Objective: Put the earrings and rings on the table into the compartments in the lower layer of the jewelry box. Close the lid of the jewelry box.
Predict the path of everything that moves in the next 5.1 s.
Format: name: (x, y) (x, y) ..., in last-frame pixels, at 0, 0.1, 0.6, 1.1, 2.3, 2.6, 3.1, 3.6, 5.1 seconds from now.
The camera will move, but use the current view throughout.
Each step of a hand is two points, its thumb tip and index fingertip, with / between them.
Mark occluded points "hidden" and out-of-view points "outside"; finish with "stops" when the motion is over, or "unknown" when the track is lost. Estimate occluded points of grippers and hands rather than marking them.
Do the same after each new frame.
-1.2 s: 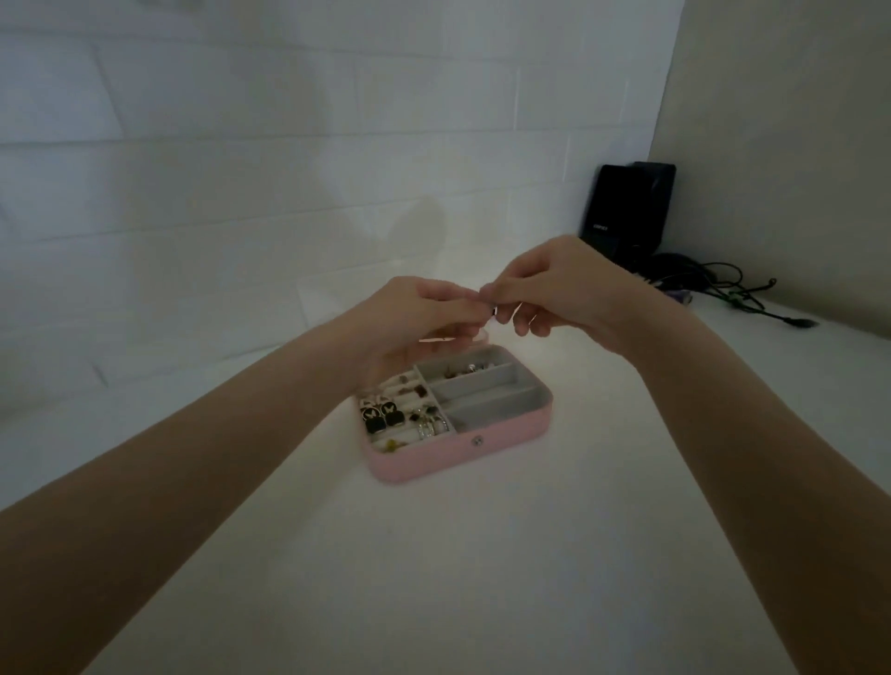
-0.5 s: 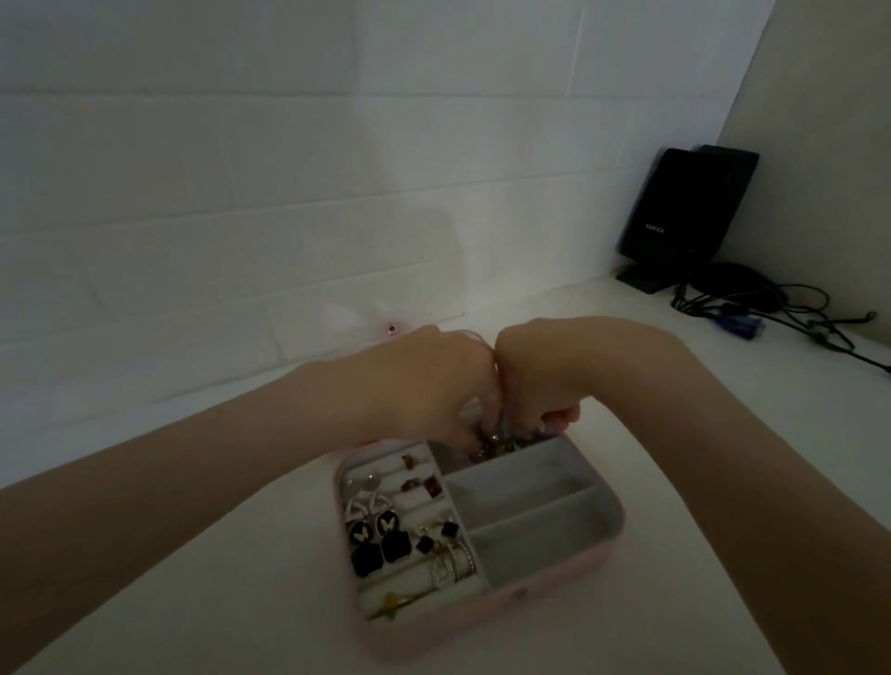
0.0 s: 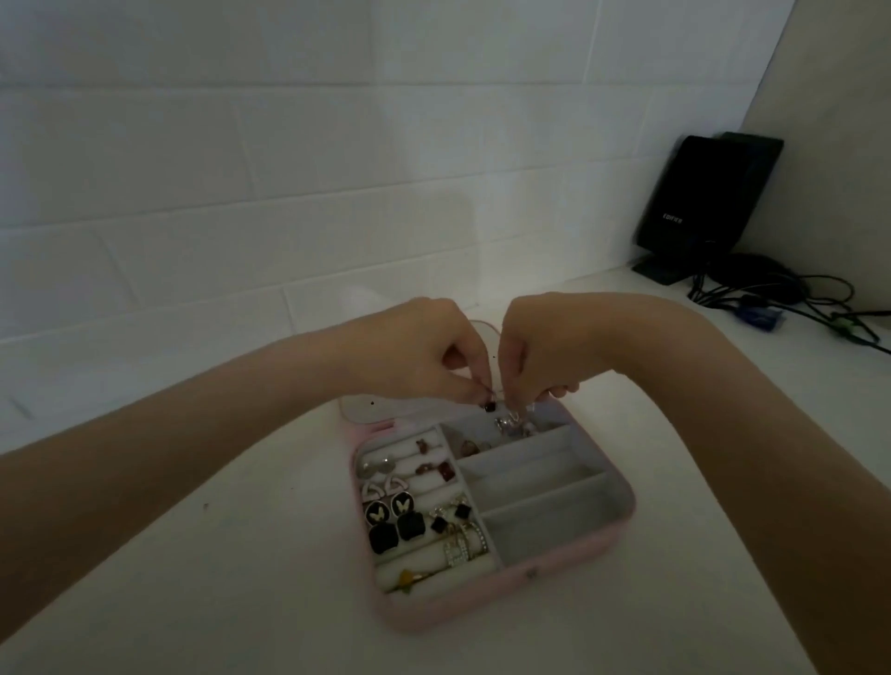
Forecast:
pink jewelry box: (484, 501) (484, 501) (484, 501) (484, 501) (484, 501) (484, 501) (485, 482) (471, 474) (474, 530)
small dark stone earring: (490, 405) (489, 399) (481, 435) hidden (472, 435) (472, 435) (472, 435) (472, 435) hidden
silver earring: (511, 422) (511, 421) (505, 424) hidden (494, 386) (511, 394) (528, 423) (528, 423) hidden
left hand: (494, 396)/(495, 403) (493, 388)/(495, 395) (493, 439)/(485, 436) (489, 409)/(487, 406) (483, 387)/(496, 389) (481, 349)/(485, 353) (348, 370)/(346, 353) (357, 301)/(359, 273) (468, 532)/(436, 452)
right hand: (505, 404)/(515, 405) (505, 397)/(517, 401) (499, 403)/(510, 408) (514, 432)/(539, 410) (505, 391)/(517, 382) (522, 404)/(512, 393) (477, 340)/(478, 326) (483, 328)/(514, 241) (483, 560)/(442, 445)

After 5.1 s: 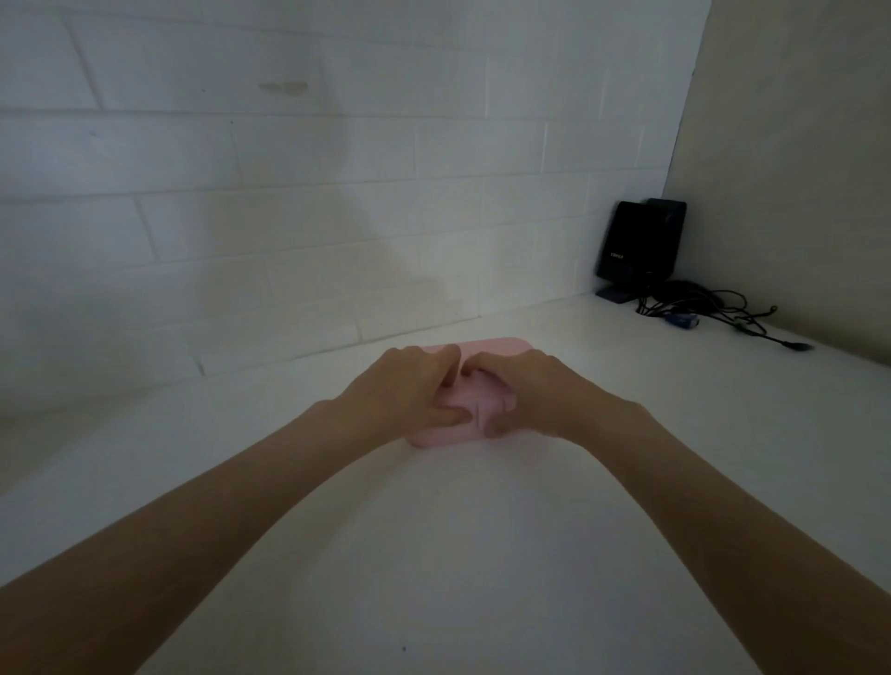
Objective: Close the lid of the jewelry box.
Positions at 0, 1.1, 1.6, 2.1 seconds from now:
pink jewelry box: (473, 392) (368, 373) (69, 407) (43, 412)
left hand: (471, 405)/(453, 366) (346, 387)/(358, 347) unknown
right hand: (480, 425)/(456, 366) (397, 387)/(391, 354) (128, 414)/(138, 380) (117, 389)/(114, 357)

